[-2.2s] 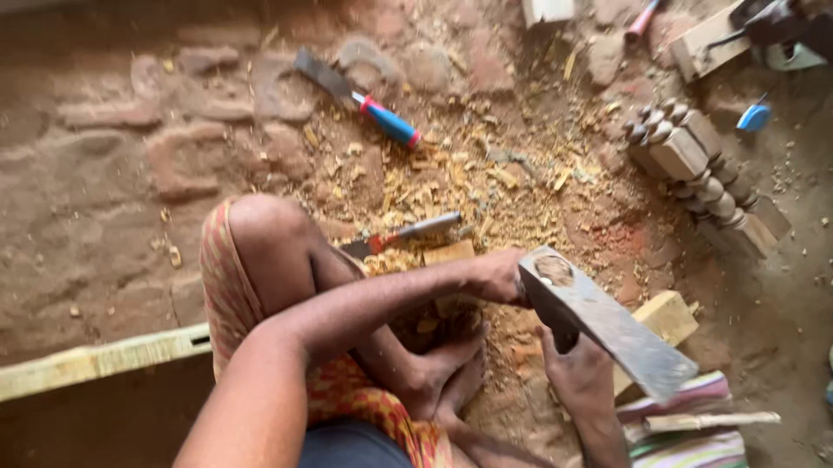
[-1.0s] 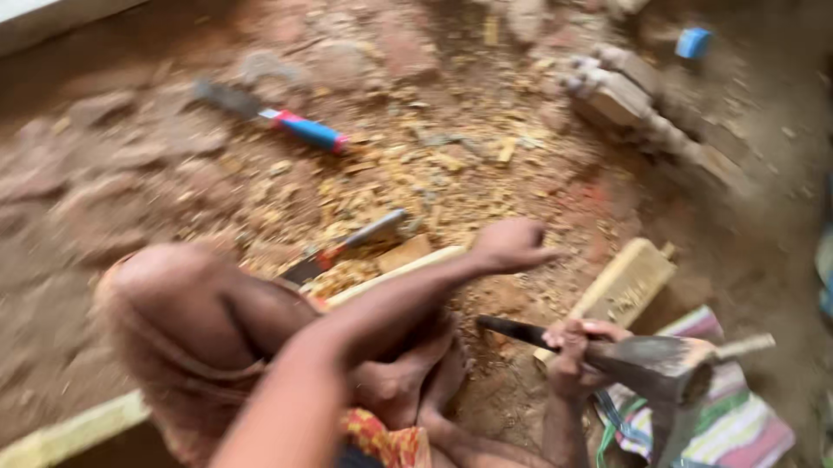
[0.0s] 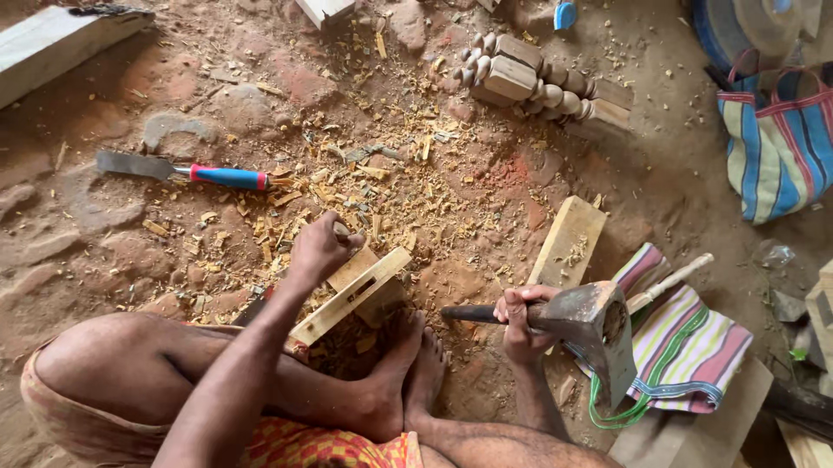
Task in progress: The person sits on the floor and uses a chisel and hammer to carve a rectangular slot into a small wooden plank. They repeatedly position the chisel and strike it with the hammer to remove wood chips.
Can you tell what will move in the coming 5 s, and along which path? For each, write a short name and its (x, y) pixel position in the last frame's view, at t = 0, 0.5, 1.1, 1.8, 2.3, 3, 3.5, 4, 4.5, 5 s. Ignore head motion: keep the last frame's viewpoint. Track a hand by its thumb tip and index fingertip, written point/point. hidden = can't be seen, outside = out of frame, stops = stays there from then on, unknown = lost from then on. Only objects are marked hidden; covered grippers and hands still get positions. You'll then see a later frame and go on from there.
adze-shaped iron hammer with dark handle: (560, 319) (561, 318) (554, 316) (554, 315) (557, 294) (545, 303) (548, 308) (573, 344) (585, 355) (579, 353)
narrow chisel with wooden handle: (344, 235) (351, 270) (354, 269) (307, 281) (339, 260) (331, 252) (376, 238) (430, 244) (455, 251) (465, 253)
left hand: (354, 244)/(343, 253) (375, 291)/(353, 284) (372, 282)/(350, 285) (355, 269)/(354, 284) (362, 276)/(355, 277) (392, 258)/(379, 254) (404, 250)/(387, 236) (461, 266)/(442, 255) (480, 267)/(456, 256) (487, 272)/(472, 262)
right hand: (512, 295)/(529, 293) (515, 295)/(530, 293) (507, 295)/(523, 293) (509, 294)/(526, 291) (509, 279)/(527, 277) (504, 284)/(516, 276) (514, 286)/(519, 291) (527, 326)/(534, 322) (548, 336)/(556, 332) (540, 335)/(550, 331)

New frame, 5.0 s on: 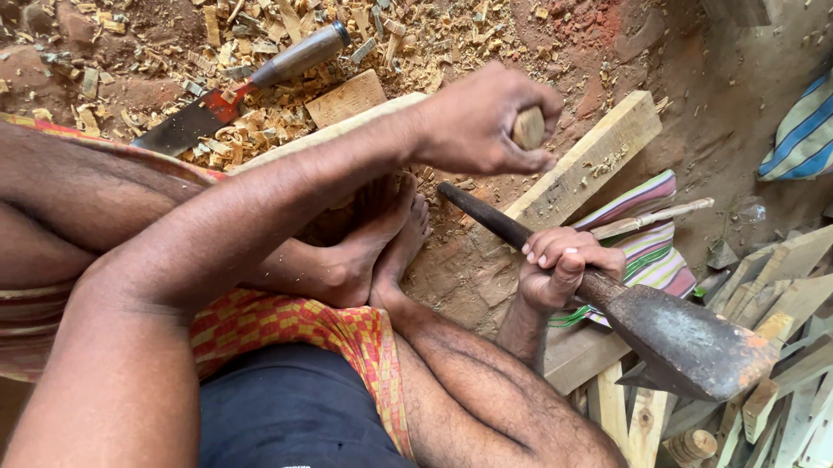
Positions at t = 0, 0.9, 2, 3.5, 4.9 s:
adze-shaped iron hammer with dark handle: (609, 296) (706, 258) outside (591, 195) (545, 274)
narrow chisel with wooden handle: (526, 129) (517, 125) (496, 127) hidden hidden
left hand: (547, 167)/(529, 144) (524, 157)/(523, 134) (505, 158)/(498, 145) (508, 133)/(481, 130) (499, 112)/(496, 71)
right hand: (577, 264)/(580, 256) (587, 204)/(623, 185) outside (546, 160)/(570, 161) (507, 241)/(537, 222)

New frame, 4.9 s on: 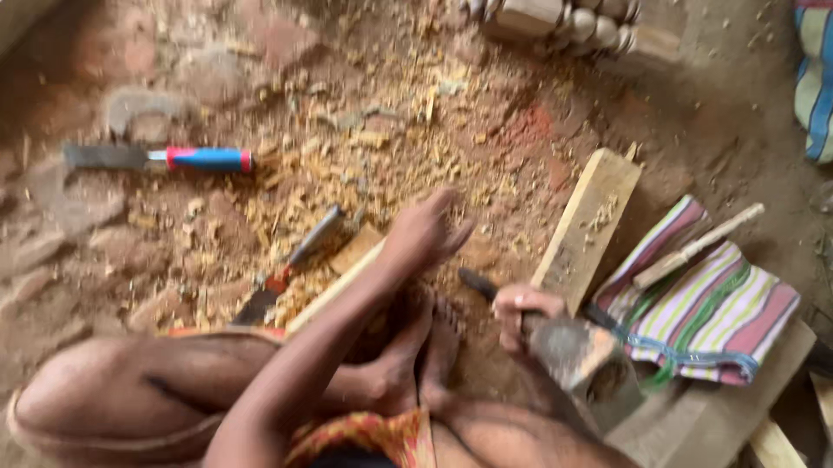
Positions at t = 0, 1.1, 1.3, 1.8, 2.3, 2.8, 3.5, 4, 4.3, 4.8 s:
adze-shaped iron hammer with dark handle: (553, 341) (566, 333) (561, 346) (565, 338) (577, 342) (580, 342) (590, 341) (585, 343) (581, 345) (575, 354)
narrow chisel with wooden handle: hidden hidden (380, 221) (251, 271) (226, 293) (266, 276) (233, 277) (219, 281) (278, 246) (295, 251)
left hand: (465, 222)/(452, 196) (452, 207)/(450, 212) (435, 199)/(435, 205) (325, 258)/(310, 257) (328, 321)/(300, 309) (340, 272)/(314, 271) (300, 266)/(299, 274) (315, 304)/(295, 296) (356, 259)/(341, 252) (367, 235)/(353, 229)
right hand: (505, 321)/(528, 296) (510, 312)/(539, 290) (503, 348)/(533, 309) (523, 303)/(549, 297) (534, 310)/(562, 307) (535, 305)/(561, 304) (548, 302)/(573, 304) (546, 303)/(571, 305) (533, 307)/(561, 305) (529, 317)/(555, 311)

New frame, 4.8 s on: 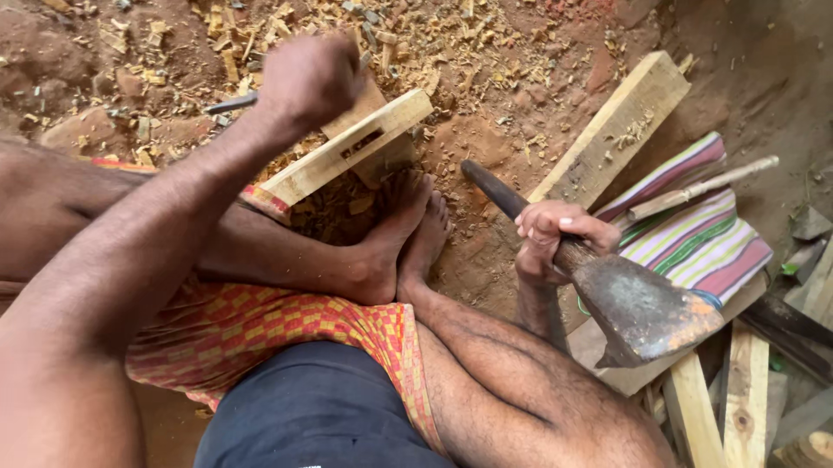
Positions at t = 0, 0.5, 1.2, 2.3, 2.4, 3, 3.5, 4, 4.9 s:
adze-shaped iron hammer with dark handle: (588, 269) (603, 280) (593, 287) (576, 278) (575, 279) (601, 284) (628, 286) (621, 287) (641, 266)
narrow chisel with wooden handle: (271, 95) (475, 93) (358, 27) (420, 79) (431, 95) (435, 67) (500, 84) (509, 94) (507, 64)
left hand: (366, 95)/(348, 83) (531, 126)/(484, 103) outside (476, 79)/(447, 69) (486, 100)/(459, 85) (493, 103)/(471, 78) (523, 109)/(505, 85) (530, 120)/(523, 90) (545, 91)/(529, 42)
right hand: (548, 223)/(577, 222) (565, 239)/(587, 232) (549, 249)/(574, 238) (532, 239)/(554, 232) (527, 238)/(551, 230) (554, 242)/(572, 236) (596, 239)/(611, 239) (582, 241)/(602, 236) (591, 222)/(603, 213)

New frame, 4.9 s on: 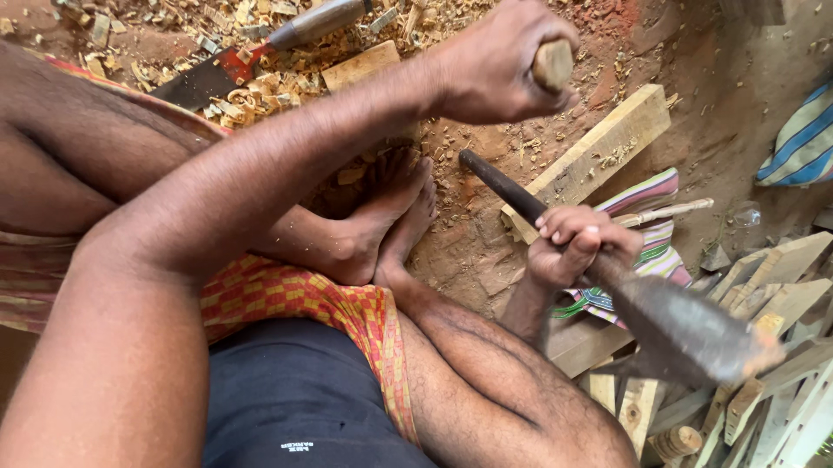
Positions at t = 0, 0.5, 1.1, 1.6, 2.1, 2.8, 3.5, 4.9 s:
adze-shaped iron hammer with dark handle: (625, 289) (633, 189) (796, 263) outside (608, 232) (637, 222) (614, 227) (647, 275)
narrow chisel with wooden handle: (551, 66) (528, 104) (531, 111) (491, 115) (473, 116) (512, 82) (551, 49) (385, 16)
left hand: (581, 105)/(578, 50) (541, 131)/(528, 111) (530, 142)/(517, 128) (517, 142)/(493, 132) (492, 158)/(476, 136) (506, 98)/(453, 127) (569, 102)/(555, 65) outside
right hand: (590, 240)/(598, 233) (558, 198)/(578, 197) (686, 217)/(688, 202) outside (537, 187)/(552, 179) (593, 178)/(611, 187) (590, 179)/(604, 191) (627, 232)/(638, 233)

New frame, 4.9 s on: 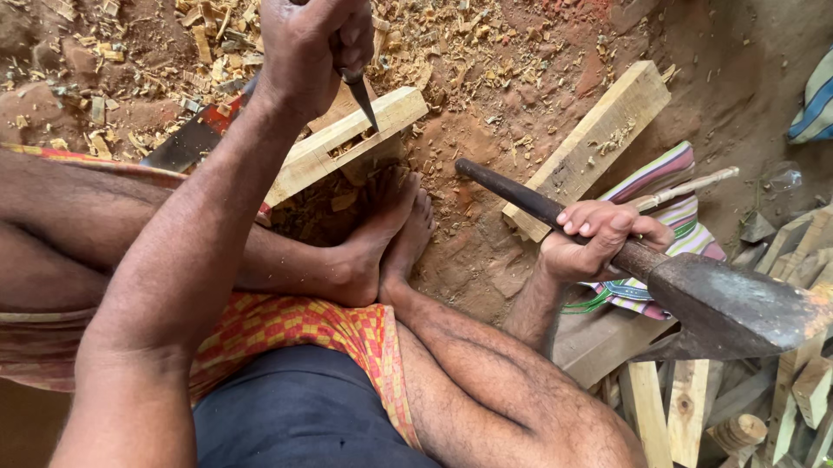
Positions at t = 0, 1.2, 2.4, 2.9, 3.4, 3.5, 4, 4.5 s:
adze-shaped iron hammer with dark handle: (653, 266) (719, 259) (498, 137) (571, 211) (594, 211) (594, 212) (589, 229) (602, 259)
narrow chisel with wooden handle: (341, 55) (402, 88) hidden hidden hidden hidden (454, 52) (335, 114)
left hand: outside/(342, 38) (455, 102)/(425, 103) (465, 135)/(470, 117) (472, 118)/(428, 118) (496, 80)/(451, 116) (497, 89)/(460, 116) (480, 93)/(474, 90) (417, 131)/(386, 112)
right hand: (625, 224)/(638, 223) (644, 213)/(682, 209) (478, 170)/(494, 147) (515, 170)/(536, 173) (541, 169)/(567, 177) (536, 175)/(562, 181) (535, 194)/(561, 195) (552, 211)/(579, 222)

